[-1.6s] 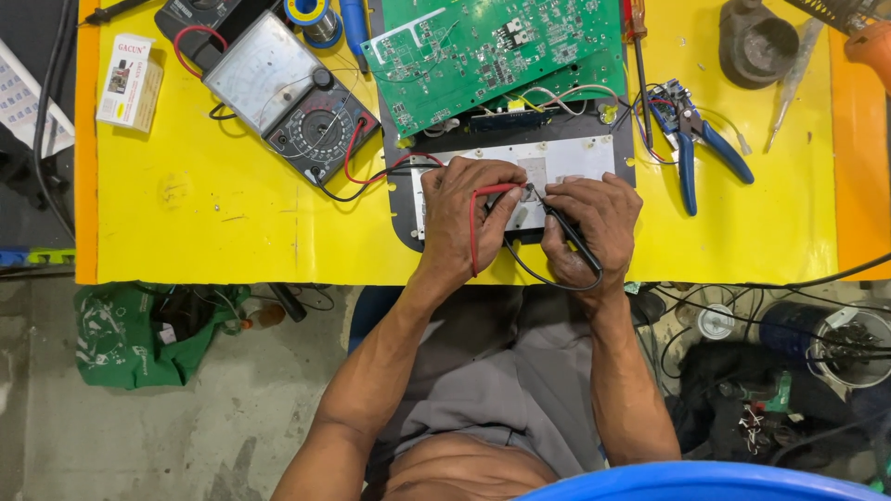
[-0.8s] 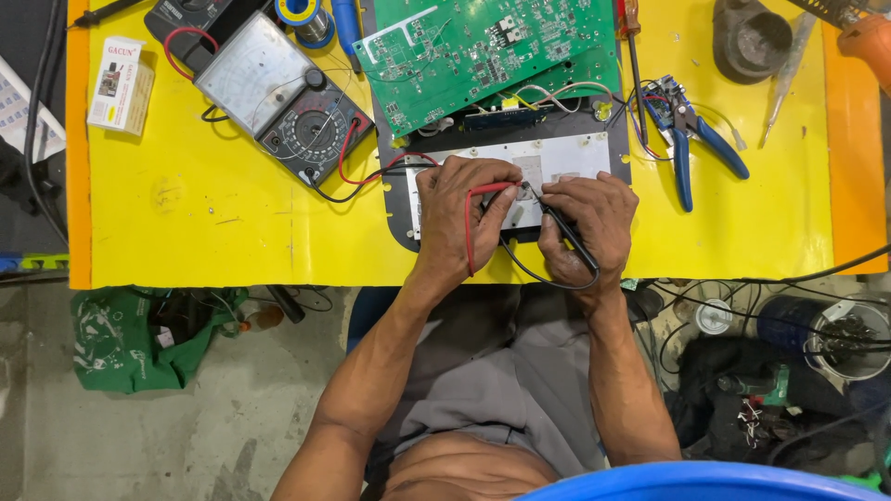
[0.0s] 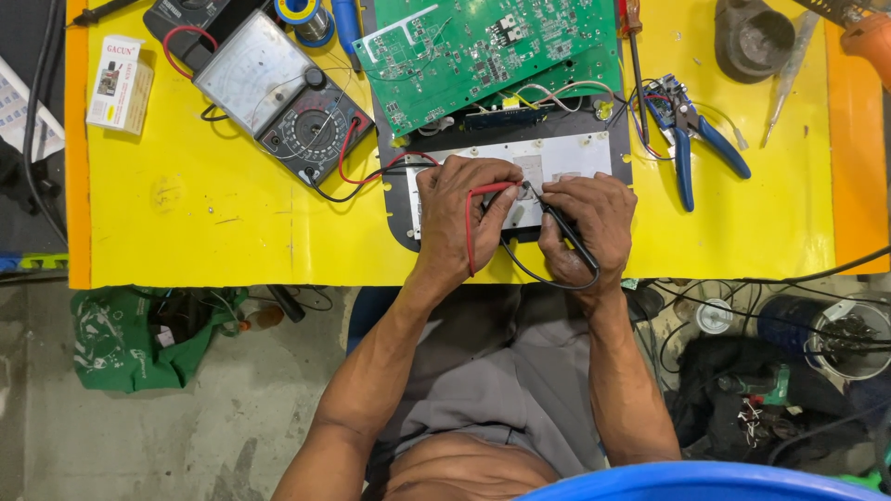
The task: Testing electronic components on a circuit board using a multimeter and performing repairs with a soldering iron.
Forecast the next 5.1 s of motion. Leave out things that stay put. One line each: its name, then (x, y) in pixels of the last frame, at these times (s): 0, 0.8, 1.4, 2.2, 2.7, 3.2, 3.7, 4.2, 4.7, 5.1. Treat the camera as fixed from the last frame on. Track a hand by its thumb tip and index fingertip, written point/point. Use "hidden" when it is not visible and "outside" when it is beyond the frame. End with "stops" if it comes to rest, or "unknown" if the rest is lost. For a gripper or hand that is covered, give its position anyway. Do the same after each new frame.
red multimeter probe: (489, 188) (491, 187) (490, 186) (436, 136) (397, 44) (413, 45) (409, 50) (408, 53) (412, 56) (422, 64)
black multimeter probe: (569, 235) (570, 235) (570, 234) (563, 143) (540, 67) (530, 79) (525, 79) (523, 82) (527, 86) (531, 98)
left hand: (516, 188)/(522, 178) (516, 188)/(522, 177) (517, 188)/(523, 178) (468, 127)/(470, 104) (431, 32)/(419, 24) (443, 40)/(441, 27) (438, 42)/(439, 30) (437, 45)/(438, 32) (441, 45)/(440, 32) (450, 52)/(451, 39)
right hand: (542, 213)/(544, 199) (543, 212)/(543, 200) (542, 211)/(543, 199) (534, 128)/(539, 101) (498, 53)/(501, 33) (493, 64)/(495, 46) (484, 63)/(488, 45) (484, 64)/(488, 48) (490, 69)/(494, 52) (499, 78)/(502, 61)

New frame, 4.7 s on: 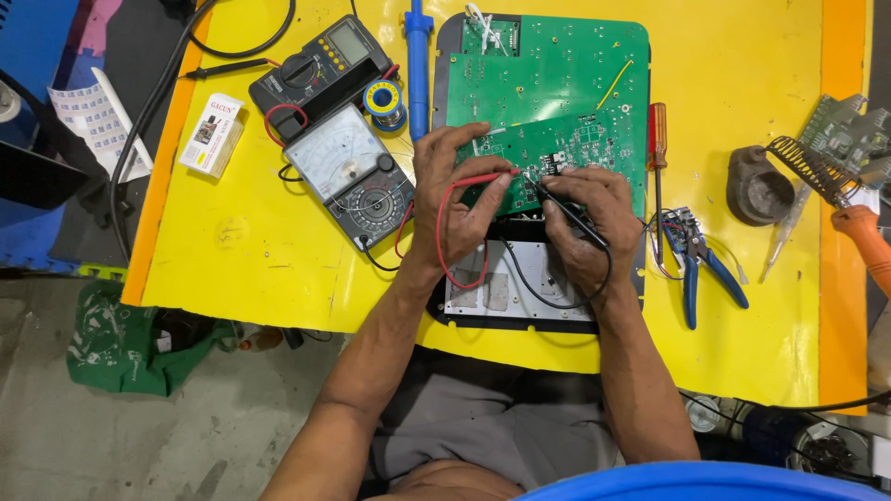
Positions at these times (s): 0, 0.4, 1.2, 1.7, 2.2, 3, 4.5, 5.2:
black multimeter probe: (574, 217) (574, 226) (579, 222) (577, 222) (574, 222) (571, 223) (602, 262) (602, 262)
orange-handled soldering iron: (869, 241) (869, 241) (869, 241) (869, 241) (869, 241) (869, 241) (778, 319) (603, 271)
right hand: (544, 197)/(550, 185) (550, 205)/(555, 193) (554, 199)/(559, 188) (551, 200)/(555, 189) (554, 199)/(556, 187) (552, 202)/(559, 189) (772, 280)/(796, 291) (584, 257)/(594, 244)

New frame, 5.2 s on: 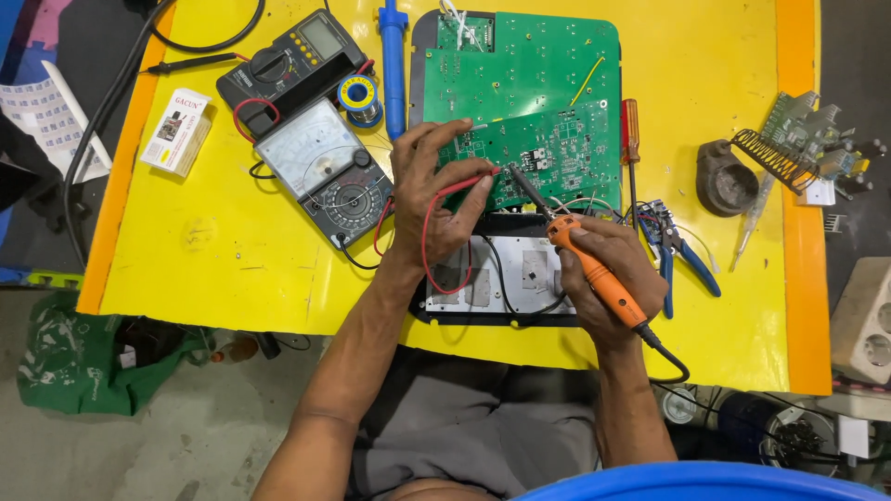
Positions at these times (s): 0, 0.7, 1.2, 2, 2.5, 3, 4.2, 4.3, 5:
black multimeter probe: (584, 254) (584, 254) (584, 254) (584, 254) (584, 254) (584, 254) (559, 215) stops
orange-handled soldering iron: (586, 260) (588, 255) (589, 255) (850, 294) (869, 267) (836, 231) stops
right hand: (567, 248)/(577, 235) (574, 245)/(586, 227) (575, 246)/(586, 228) (861, 276)/(862, 272) (882, 248)/(873, 245) (622, 262)/(616, 238) (536, 199)/(537, 188) stops

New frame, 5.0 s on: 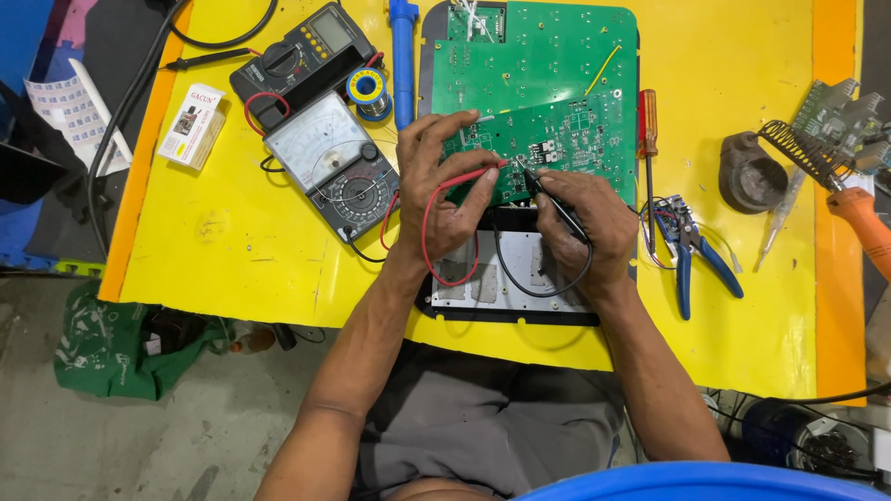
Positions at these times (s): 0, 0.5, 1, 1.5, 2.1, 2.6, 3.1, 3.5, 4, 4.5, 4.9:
red multimeter probe: (473, 174) (472, 175) (472, 174) (472, 175) (472, 174) (472, 175) (457, 164) (463, 168) stops

